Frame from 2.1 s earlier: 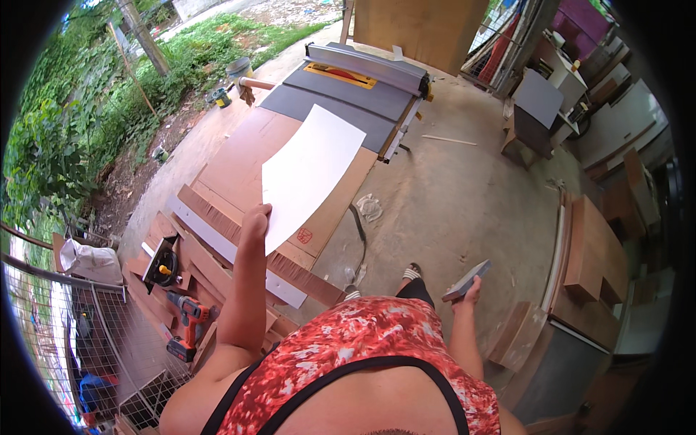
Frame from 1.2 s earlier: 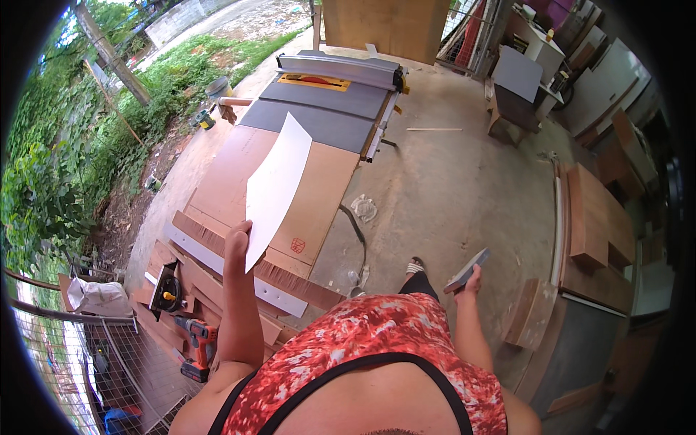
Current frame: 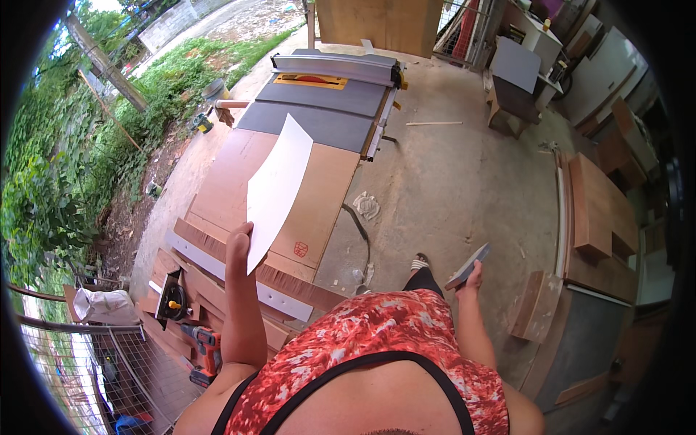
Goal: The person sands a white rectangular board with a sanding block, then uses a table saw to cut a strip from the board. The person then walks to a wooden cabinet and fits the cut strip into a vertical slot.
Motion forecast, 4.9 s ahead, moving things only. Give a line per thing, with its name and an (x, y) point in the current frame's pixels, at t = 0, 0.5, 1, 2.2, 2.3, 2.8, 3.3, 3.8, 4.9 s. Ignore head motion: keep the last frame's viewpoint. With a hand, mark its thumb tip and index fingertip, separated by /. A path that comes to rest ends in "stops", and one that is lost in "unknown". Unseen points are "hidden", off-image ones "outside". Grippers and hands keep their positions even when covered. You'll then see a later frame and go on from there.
white rectangular board: (278, 186) (290, 183) (302, 202) stops
gray sanding block: (468, 266) (465, 264) (405, 234) (367, 252) (367, 250) (367, 256) (365, 235) (362, 254) (361, 246)
left hand: (248, 221)/(256, 228) (250, 214)/(254, 206) (262, 215)/(252, 202) (345, 241)/(347, 214) unknown
right hand: (476, 260)/(471, 262) (472, 258)/(467, 256) (410, 231)/(406, 221) (369, 244)/(362, 235) (369, 241)/(363, 234) (368, 250)/(361, 245) (365, 234)/(361, 221) (363, 247)/(359, 232) (360, 246)/(356, 233)

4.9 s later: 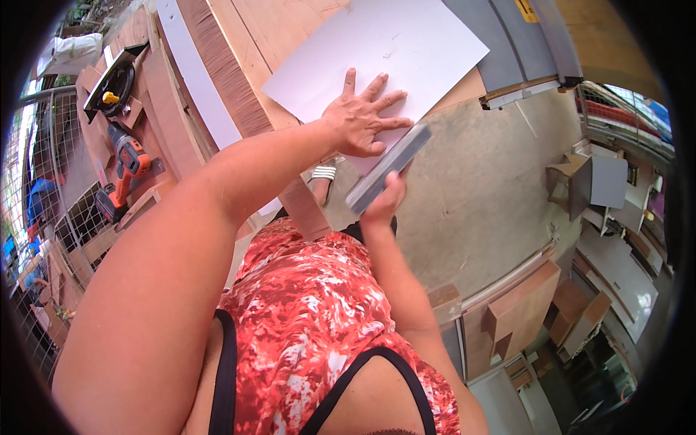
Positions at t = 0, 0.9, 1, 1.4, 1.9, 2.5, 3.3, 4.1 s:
white rectangular board: (376, 67) (378, 67) (377, 65) (376, 65) (375, 64) (376, 61) (379, 59) (390, 40)
gray sanding block: (388, 169) (390, 165) (375, 182) (386, 166) (374, 182) (366, 187) (447, 271) (467, 245)
left hand: (379, 141)/(409, 119) (379, 142)/(409, 119) (379, 142)/(409, 119) (378, 144)/(408, 120) (379, 142)/(408, 119) (377, 140)/(405, 118) (329, 44)/(329, 49) (289, 40)/(305, 55)
right hand: (390, 174)/(394, 146) (392, 171)/(407, 143) (379, 188)/(388, 157) (391, 172)/(403, 141) (379, 187)/(393, 156) (384, 185)/(402, 161) (458, 279)/(452, 267) (481, 249)/(474, 239)

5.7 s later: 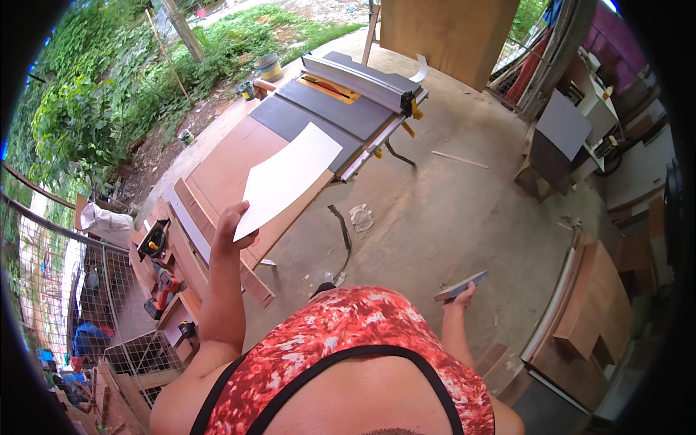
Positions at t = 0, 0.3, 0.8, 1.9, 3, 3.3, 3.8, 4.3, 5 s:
white rectangular board: (286, 178) (296, 165) (285, 147) (244, 200) (316, 139) (325, 153) (321, 174) (259, 205) (233, 203)
gray sanding block: (461, 286) (470, 273) (479, 208) hidden (247, 194) stops
left hand: (242, 200)/(252, 208) (253, 188)/(263, 197) (263, 180)/(271, 176) (250, 241)/(246, 235) (311, 180)/(314, 177) (323, 190)/(326, 186) (312, 212)/(313, 206) (247, 233)/(253, 234) (214, 227)/(224, 232)
right hand: (472, 282)/(467, 279) (483, 272)/(470, 264) (482, 211)/(477, 212) (293, 190)/(281, 178) (374, 161)/(353, 151) (372, 179)/(350, 168) (378, 198)/(358, 184) (362, 188)/(354, 179) (330, 176)/(326, 179)

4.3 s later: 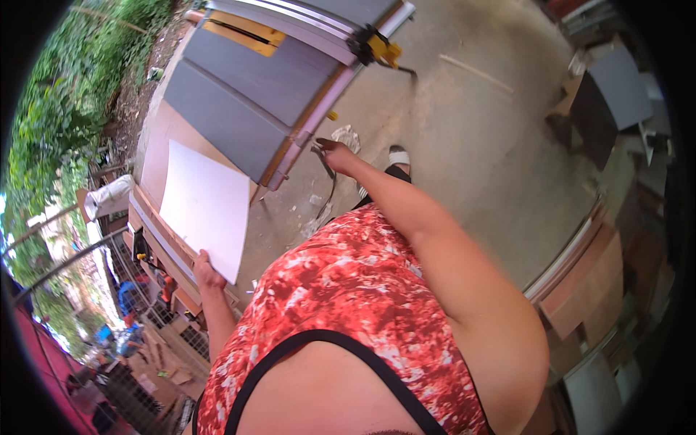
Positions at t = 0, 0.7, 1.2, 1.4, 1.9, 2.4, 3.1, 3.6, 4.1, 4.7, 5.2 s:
white rectangular board: (207, 207) (181, 218) (214, 201) (235, 173) (282, 125) (314, 123) (317, 114) (314, 113) stops
left hand: (201, 248)/(209, 241) (172, 261)/(182, 255) (205, 249)/(209, 239) (229, 224)/(231, 214) (284, 174)/(283, 165) (314, 174)/(316, 166) (269, 127)/(263, 129) (270, 126)/(261, 123) (265, 125)/(267, 120) stops
right hand: (322, 153)/(314, 138) (278, 148)/(278, 144) (305, 160)/(307, 157) (358, 181)/(356, 175) (340, 178)/(317, 162) (365, 187)/(344, 166) (373, 168)/(348, 156) (376, 162)/(349, 154) (376, 161)/(349, 154) (379, 168)/(356, 155) (390, 162)/(372, 151)

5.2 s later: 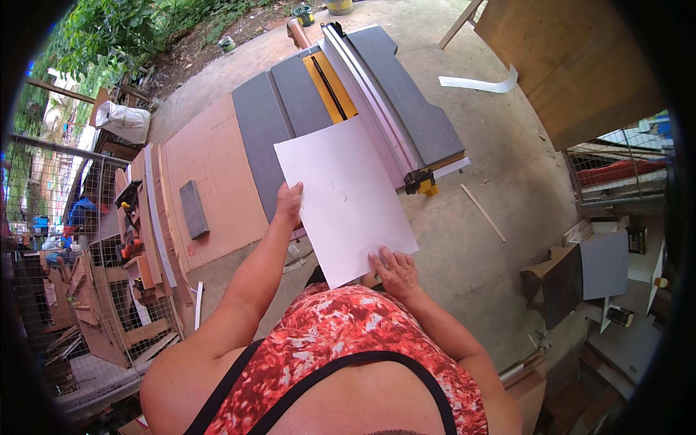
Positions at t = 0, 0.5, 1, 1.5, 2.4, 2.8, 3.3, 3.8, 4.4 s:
white rectangular board: (344, 197) (343, 195) (342, 192) (340, 191) (340, 190) (339, 188) (339, 186) (338, 182) (336, 178)
left hand: (301, 182)/(304, 177) (301, 180)/(304, 173) (299, 177)/(302, 173) (299, 174)/(301, 170) (297, 173)/(300, 169) (297, 172)/(299, 167) (296, 170)/(297, 165) (295, 167)/(296, 162) (294, 162)/(295, 158)
right hand: (381, 269)/(373, 255) (381, 266)/(373, 252) (380, 264)/(372, 250) (380, 263)/(371, 249) (380, 261)/(370, 247) (380, 259)/(369, 246) (377, 256)/(368, 242) (375, 254)/(367, 239) (371, 248)/(365, 234)

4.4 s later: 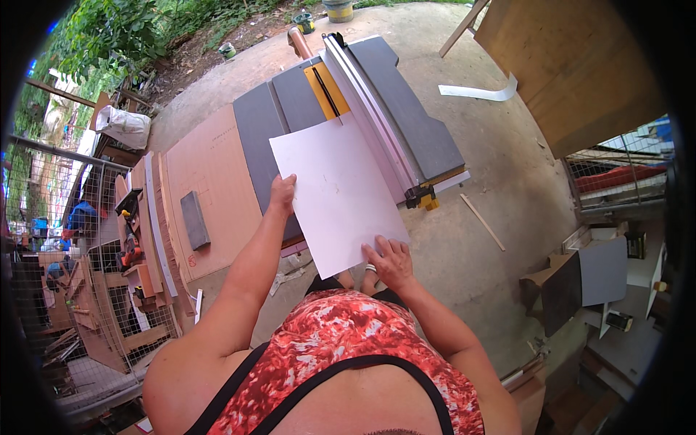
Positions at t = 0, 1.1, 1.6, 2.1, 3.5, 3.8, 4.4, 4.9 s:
white rectangular board: (337, 190) (335, 183) (333, 178) (331, 172) (329, 168) (329, 165) (329, 161) (329, 156)
left hand: (295, 174)/(296, 169) (291, 166)/(292, 163) (288, 160)/(290, 157) (288, 153)/(290, 152) (307, 195)/(309, 191) (306, 191)/(307, 187) (305, 185)/(306, 181) (306, 179)/(306, 177)
right hand: (372, 260)/(366, 246) (368, 253)/(362, 239) (365, 247)/(359, 231) (364, 239)/(361, 220) (376, 255)/(379, 233) (399, 286)/(406, 267) (420, 319)/(430, 309) (423, 315)/(435, 306)

